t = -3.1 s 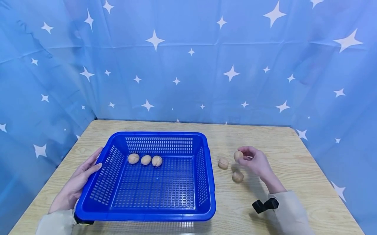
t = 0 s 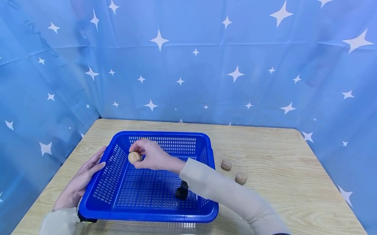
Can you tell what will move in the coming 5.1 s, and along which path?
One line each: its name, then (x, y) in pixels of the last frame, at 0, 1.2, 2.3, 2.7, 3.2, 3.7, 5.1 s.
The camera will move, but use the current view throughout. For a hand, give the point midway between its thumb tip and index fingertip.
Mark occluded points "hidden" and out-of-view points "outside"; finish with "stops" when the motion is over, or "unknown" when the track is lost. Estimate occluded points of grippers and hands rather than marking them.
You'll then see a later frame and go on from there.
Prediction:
light brown walnut: (134, 157) (128, 177) stops
right hand: (137, 159) (130, 179) (129, 172) (136, 165) (156, 160) (180, 156) (232, 158)

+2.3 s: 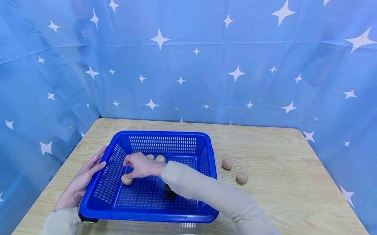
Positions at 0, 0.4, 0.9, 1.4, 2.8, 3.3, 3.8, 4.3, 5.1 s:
light brown walnut: (227, 164) (227, 164) (227, 164) (227, 164) (227, 164) (227, 164) (227, 163) (227, 158) (224, 146)
right hand: (130, 172) (137, 165) (157, 160) (181, 156) (233, 158) (231, 159) (230, 162) (230, 156) (227, 145)

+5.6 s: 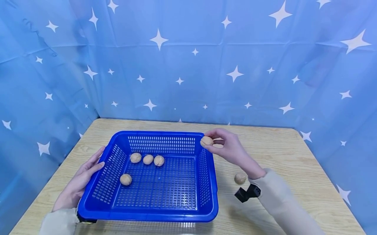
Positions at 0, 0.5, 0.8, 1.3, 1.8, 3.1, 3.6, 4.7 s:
light brown walnut: (206, 142) (184, 143) (173, 146) (153, 151) (141, 162) (138, 179) stops
right hand: (209, 142) (186, 144) (175, 146) (155, 152) (143, 163) (140, 181) (140, 177) (160, 163)

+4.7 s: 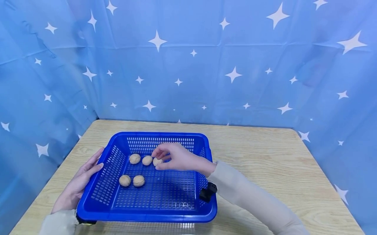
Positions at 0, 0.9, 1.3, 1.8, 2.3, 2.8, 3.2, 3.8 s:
light brown walnut: (238, 179) (238, 179) (238, 179) (238, 179) (238, 179) (238, 178) (236, 176) (238, 166)
right hand: (159, 164) (207, 164) (230, 167) (244, 172) (244, 175) (242, 177) (241, 176) (242, 166)

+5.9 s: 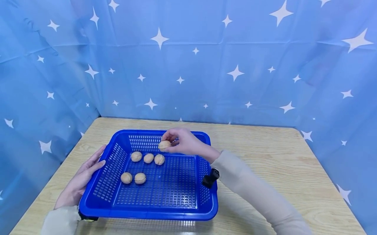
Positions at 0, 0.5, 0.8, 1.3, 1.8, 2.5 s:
light brown walnut: (165, 146) (159, 160) (158, 168) (156, 175) (156, 178) (156, 178)
right hand: (168, 147) (161, 161) (160, 170) (159, 177) (159, 180) (166, 164)

